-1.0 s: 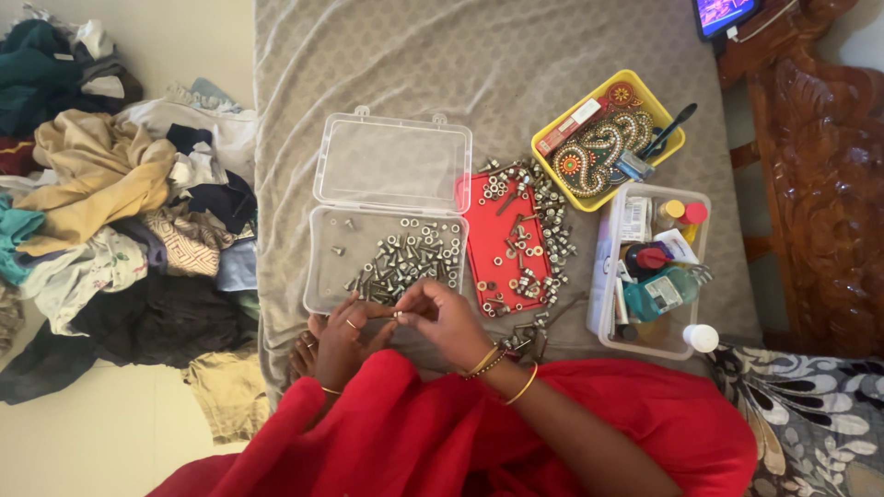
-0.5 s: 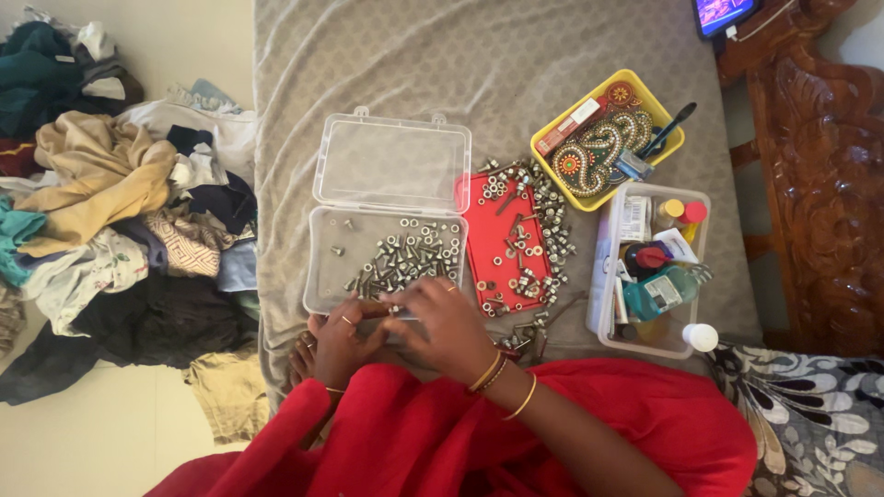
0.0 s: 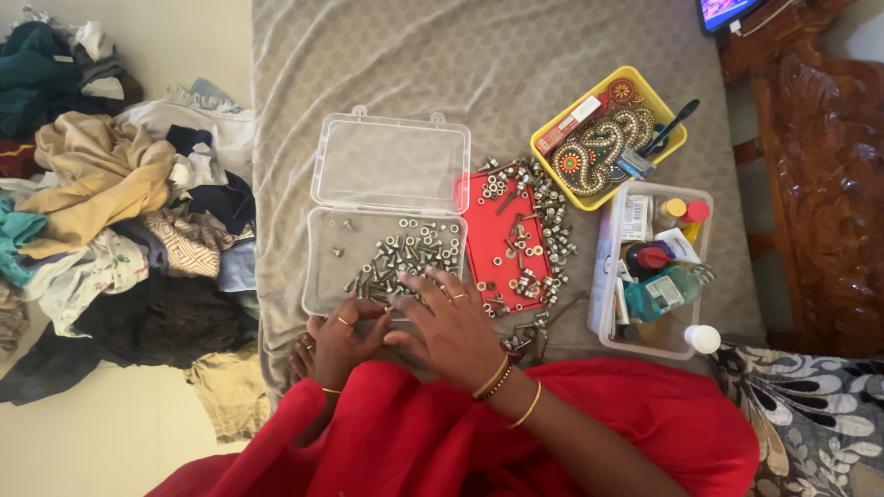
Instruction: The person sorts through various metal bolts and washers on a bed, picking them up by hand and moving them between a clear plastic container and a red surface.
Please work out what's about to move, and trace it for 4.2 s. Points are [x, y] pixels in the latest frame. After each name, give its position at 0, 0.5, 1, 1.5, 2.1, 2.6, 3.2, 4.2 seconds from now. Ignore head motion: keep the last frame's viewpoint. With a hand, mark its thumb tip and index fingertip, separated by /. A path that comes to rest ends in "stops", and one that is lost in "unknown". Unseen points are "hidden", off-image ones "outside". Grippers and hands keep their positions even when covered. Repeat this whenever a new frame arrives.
metal washer: [537, 250] [537, 250] [537, 250] [523, 252] [509, 253] [509, 250] hidden hidden
right hand: [389, 339]/[397, 297] [389, 339]/[399, 296] [441, 287]/[443, 254] [523, 237]/[523, 225] [509, 252]/[521, 228] [508, 252]/[508, 226] [514, 250]/[511, 236] [489, 255]/[493, 234]

